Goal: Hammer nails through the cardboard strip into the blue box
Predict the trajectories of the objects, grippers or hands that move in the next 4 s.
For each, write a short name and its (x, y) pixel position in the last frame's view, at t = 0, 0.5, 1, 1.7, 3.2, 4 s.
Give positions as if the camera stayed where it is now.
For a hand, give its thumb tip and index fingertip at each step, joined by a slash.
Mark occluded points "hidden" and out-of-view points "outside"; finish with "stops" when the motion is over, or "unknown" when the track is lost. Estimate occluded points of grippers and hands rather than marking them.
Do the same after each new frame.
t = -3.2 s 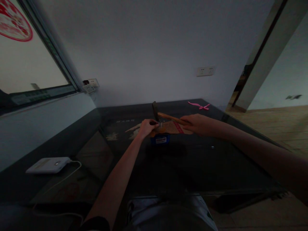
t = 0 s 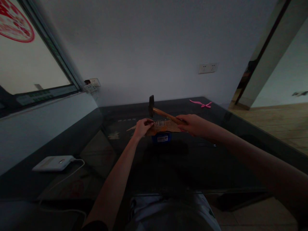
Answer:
wooden-handled hammer: (167, 116) (167, 118) (167, 118) (219, 125) (178, 115) (179, 115)
left hand: (153, 124)/(153, 122) (154, 124)/(153, 123) (153, 124)/(153, 124) (139, 124)/(139, 122) (163, 124)/(162, 122) (164, 123)/(163, 122)
right hand: (178, 127)/(177, 128) (178, 130)/(175, 129) (177, 130)/(173, 128) (226, 148)/(223, 138) (189, 123)/(190, 126) (188, 124)/(191, 127)

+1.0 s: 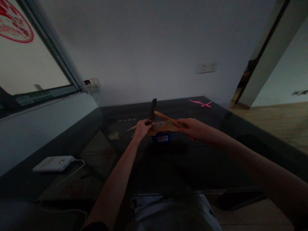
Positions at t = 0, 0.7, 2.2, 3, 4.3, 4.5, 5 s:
wooden-handled hammer: (167, 118) (220, 124) (178, 115) (179, 115) (211, 128) (217, 149) (205, 151)
blue box with nailed cardboard strip: (162, 132) (162, 132) (162, 132) (162, 132) (162, 132) (162, 132) (170, 128)
left hand: (153, 123)/(153, 123) (139, 124)/(139, 122) (163, 124)/(162, 122) (164, 123)/(163, 122) (131, 126)/(130, 123) (148, 141)/(145, 134) (163, 135)/(161, 128)
right hand: (177, 129)/(174, 128) (226, 147)/(223, 137) (189, 122)/(191, 125) (189, 123)/(191, 127) (220, 143)/(217, 140) (223, 157)/(218, 150) (213, 155)/(208, 150)

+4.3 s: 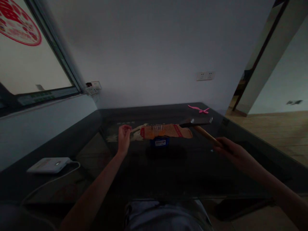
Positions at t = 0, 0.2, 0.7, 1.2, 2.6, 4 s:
wooden-handled hammer: (207, 134) (213, 155) (201, 156) (196, 148) (193, 142) (191, 142)
blue box with nailed cardboard strip: (160, 136) (160, 136) (168, 132) hidden (190, 126) (190, 126)
left hand: (130, 129)/(129, 127) (146, 145)/(144, 137) (161, 139)/(159, 132) unknown
right hand: (215, 148)/(212, 146) (218, 163)/(214, 156) (209, 160)/(205, 155) (201, 151)/(198, 146) (199, 145)/(196, 141) (195, 143)/(194, 140)

